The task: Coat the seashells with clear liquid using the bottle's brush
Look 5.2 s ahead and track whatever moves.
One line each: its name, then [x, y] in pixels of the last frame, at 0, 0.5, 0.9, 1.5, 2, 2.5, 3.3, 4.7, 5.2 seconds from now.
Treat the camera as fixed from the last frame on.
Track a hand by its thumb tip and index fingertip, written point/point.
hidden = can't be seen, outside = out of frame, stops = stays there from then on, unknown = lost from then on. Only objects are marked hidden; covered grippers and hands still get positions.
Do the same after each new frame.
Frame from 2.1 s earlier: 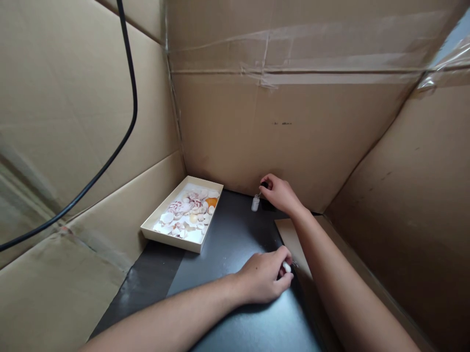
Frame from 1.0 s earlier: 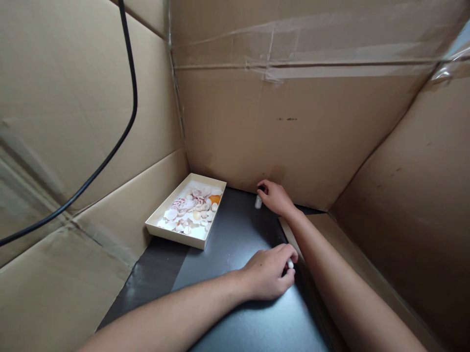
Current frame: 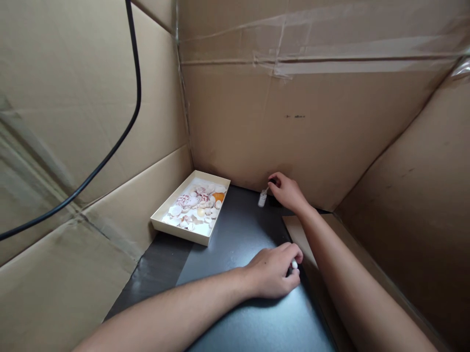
small white seashell: [295, 264] [293, 263] [265, 226] [255, 208] [261, 208] stops
black bottle cap with brush: [271, 183] [279, 169] [286, 203] [273, 209] [278, 209] stops
left hand: [297, 273]/[300, 265] [295, 271]/[299, 264] [268, 231]/[269, 226] [258, 210]/[259, 205] [262, 210]/[260, 205] [262, 213]/[262, 205] stops
right hand: [269, 184]/[267, 180] [279, 168]/[280, 166] [286, 203]/[289, 201] [278, 212]/[279, 206] [279, 213]/[280, 206] [277, 214]/[278, 207] stops

